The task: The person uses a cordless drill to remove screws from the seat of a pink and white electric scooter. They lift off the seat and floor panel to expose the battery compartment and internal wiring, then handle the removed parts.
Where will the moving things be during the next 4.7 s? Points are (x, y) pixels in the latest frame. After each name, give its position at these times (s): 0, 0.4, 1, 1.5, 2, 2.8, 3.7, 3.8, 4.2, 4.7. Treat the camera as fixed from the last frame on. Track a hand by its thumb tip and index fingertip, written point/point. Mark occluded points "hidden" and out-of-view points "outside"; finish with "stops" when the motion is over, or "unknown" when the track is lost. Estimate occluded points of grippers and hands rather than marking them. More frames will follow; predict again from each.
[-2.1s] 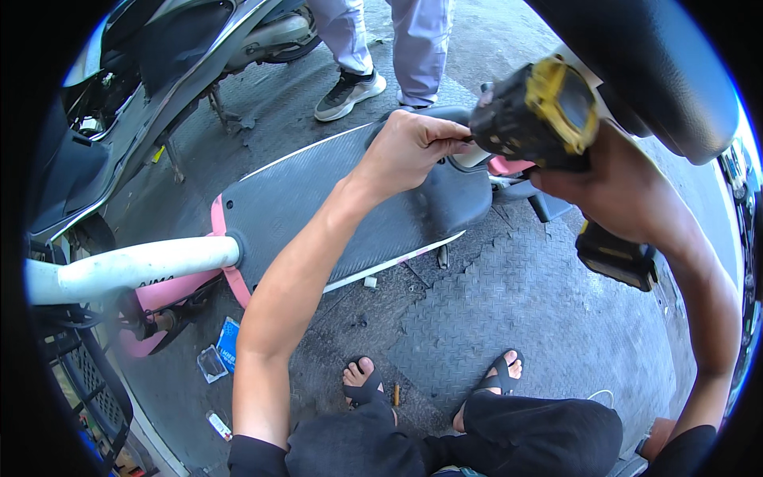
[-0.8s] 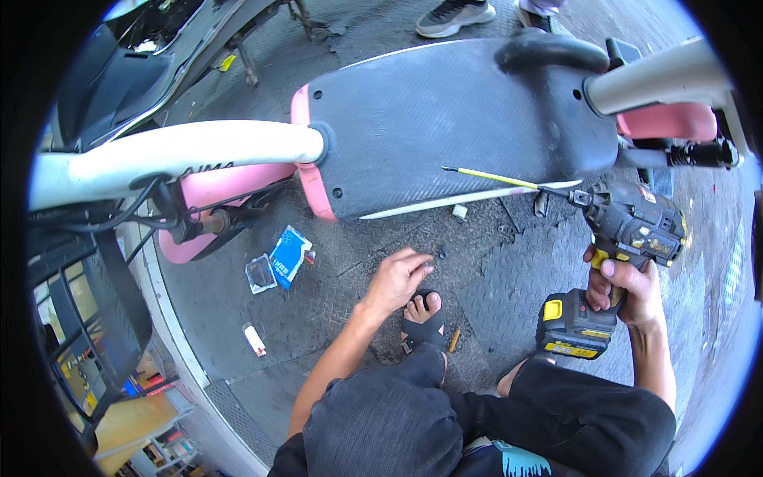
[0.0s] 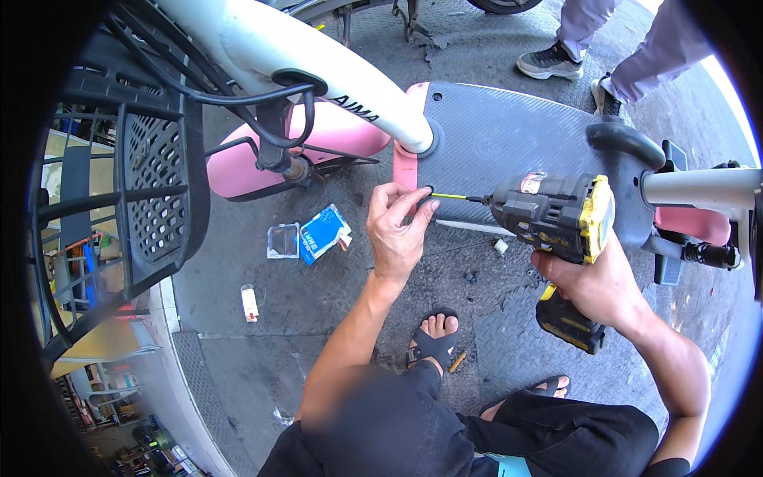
black and yellow cordless drill: (556, 224) (552, 228) (570, 214) (563, 207) (438, 161) (510, 190) (603, 340) (606, 336) (624, 229) (558, 111)
left hand: (435, 205)/(427, 190) (435, 202)/(430, 189) (446, 196)/(442, 183) (440, 196)/(434, 185) (422, 206)/(421, 184) (425, 196)/(430, 178) (439, 276)/(441, 265) (438, 270)/(439, 258) (466, 159)/(464, 118) (488, 142)/(464, 86)
right hand: (537, 262)/(538, 233) (539, 269)/(534, 239) (557, 257)/(549, 222) (549, 249)/(542, 219) (513, 192)/(514, 164) (541, 244)/(550, 229) (585, 352)/(577, 341) (585, 347)/(577, 338) (596, 253)/(597, 257) (536, 147)/(543, 162)

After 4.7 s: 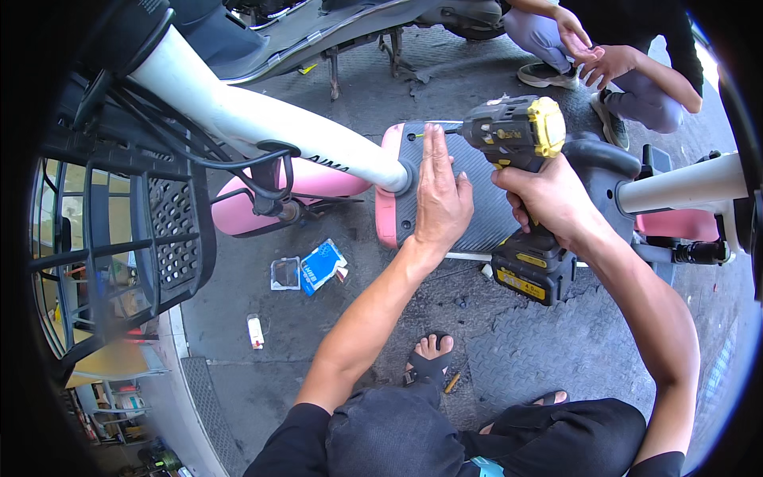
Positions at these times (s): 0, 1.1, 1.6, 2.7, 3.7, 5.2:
black and yellow cordless drill: (516, 141) (368, 60) (397, 64) (598, 355) (601, 372) (625, 374)
left hand: (462, 175)/(433, 125) (446, 161)/(398, 121) (438, 157)/(401, 123) (500, 302)/(498, 293) (409, 121)/(404, 125) (519, 121)/(504, 107)
right hand: (498, 177)/(505, 191) (431, 90)/(450, 84) (452, 107)/(474, 117) (591, 363)/(580, 369) (597, 377)/(594, 383) (612, 239)/(604, 239)

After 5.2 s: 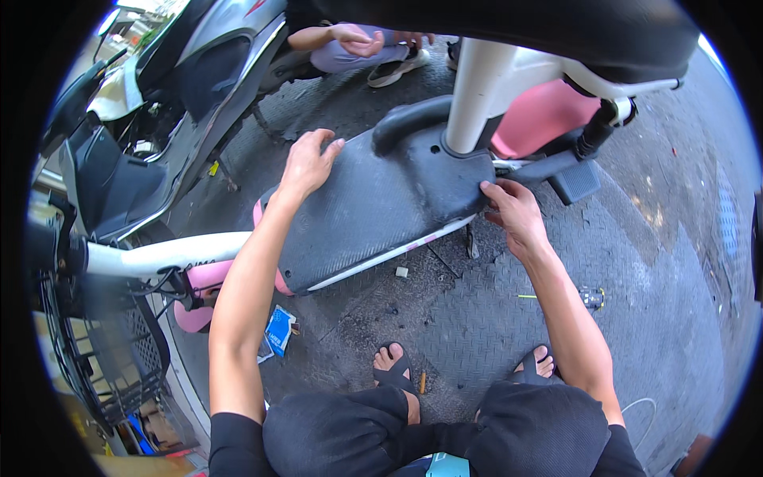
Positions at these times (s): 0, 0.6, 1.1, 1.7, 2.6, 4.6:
left hand: (339, 140)/(329, 135) (350, 154)/(330, 156) (443, 140)/(435, 109) (438, 132)/(430, 110) (326, 289)/(331, 281) (334, 105)/(327, 106)
right hand: (484, 183)/(485, 186) (483, 208)/(477, 213) (476, 203)/(467, 209) (468, 207)/(463, 217) (472, 201)/(474, 203) (568, 329)/(579, 326)

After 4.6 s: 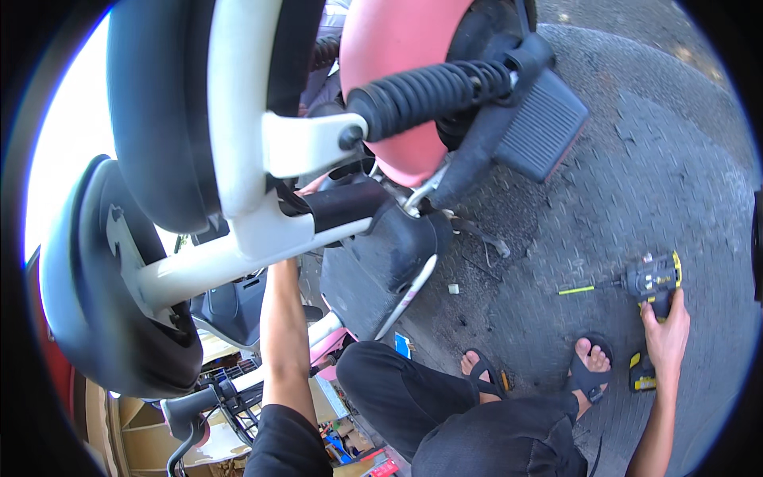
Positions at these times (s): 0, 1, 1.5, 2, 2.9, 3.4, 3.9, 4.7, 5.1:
black and yellow cordless drill: (653, 284) (671, 256) (688, 233) (666, 240) (637, 288) (610, 322) stops
black scooter floor panel: (370, 268) (370, 268) (370, 268) (370, 268) (370, 268) (370, 268) (365, 275) (382, 260) (386, 257)
left hand: (309, 203)/(310, 200) (338, 253)/(335, 241) (409, 367)/(403, 352) (446, 392)/(454, 383) (457, 405)/(463, 402) (431, 388)/(434, 384) (330, 279)/(319, 271) (331, 262)/(328, 259) (327, 257)/(325, 251)
right hand: (650, 305)/(668, 294) (669, 274)/(689, 252) (679, 264)/(686, 265) (651, 285)/(664, 268) (331, 251)/(331, 227) (329, 245)/(329, 218) (335, 223)/(334, 192) (336, 210)/(341, 180) (314, 210)/(315, 191)

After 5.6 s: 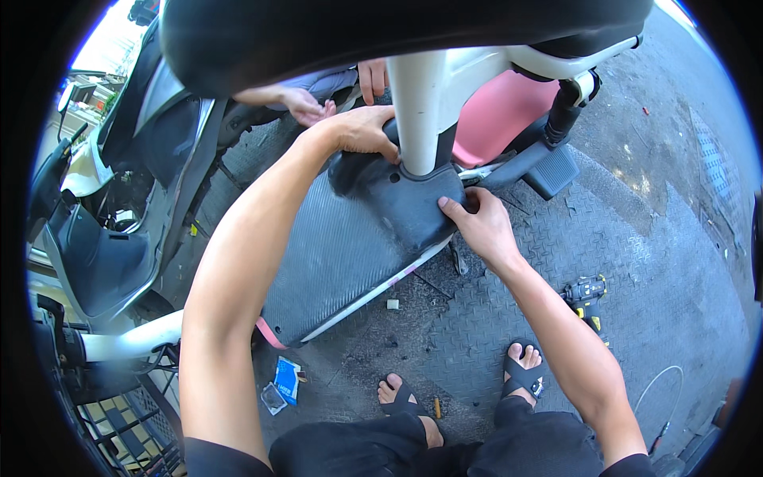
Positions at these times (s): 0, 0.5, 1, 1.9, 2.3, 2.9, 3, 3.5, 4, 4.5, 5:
black scooter floor panel: (352, 244) (342, 240) (341, 242) (375, 260) (376, 279) (364, 288) (363, 286) (362, 266) (369, 260) (385, 241) (361, 231)
left hand: (398, 163)/(400, 121) (389, 162)/(393, 135) (358, 190)/(352, 147) (307, 269)/(304, 248) (291, 271)/(291, 264) (272, 282)/(273, 279) (271, 281)/(272, 277) (284, 247)/(281, 239) (402, 133)/(402, 140) (438, 100)/(428, 106) (392, 115)/(385, 115)
right hand: (444, 200)/(463, 195) (463, 197)/(461, 193) (469, 210)/(468, 190) (445, 237)/(423, 220) (443, 254)/(425, 231) (428, 244)/(420, 228) (425, 243)/(419, 227) (424, 237)/(416, 221) (440, 233)/(428, 222) (458, 208)/(447, 196) (464, 261)/(459, 227)

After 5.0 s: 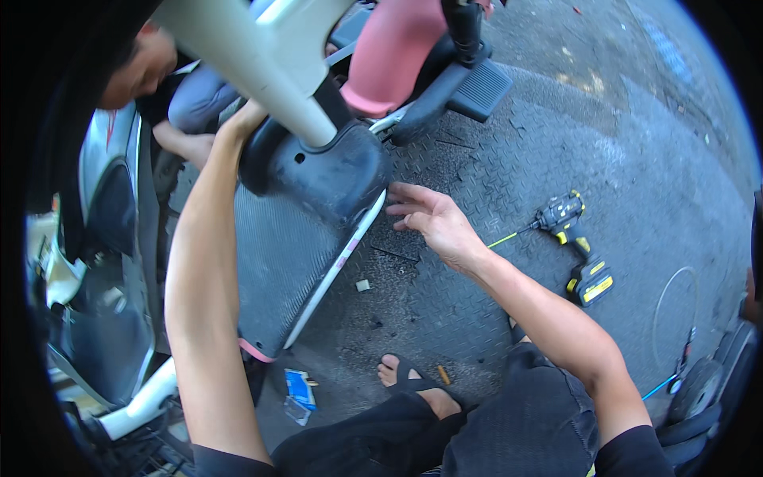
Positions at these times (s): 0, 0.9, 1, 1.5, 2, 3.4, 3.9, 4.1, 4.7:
black scooter floor panel: (292, 227) (341, 185) (342, 187) (335, 191) (329, 195) (346, 194) (351, 194) stops
left hand: (292, 98)/(290, 101) (333, 228)/(322, 147) (330, 229)/(323, 146) (323, 232)/(316, 153) (319, 240)/(310, 161) (359, 197)/(348, 153) (361, 201)/(348, 164) stops
right hand: (409, 220)/(396, 185) (371, 224)/(354, 217) (373, 221)/(357, 213) (370, 217)/(360, 211) (362, 181)/(355, 173) (349, 182)/(345, 188) (357, 177)/(347, 173) (358, 179)/(349, 177) (364, 177)/(356, 174)

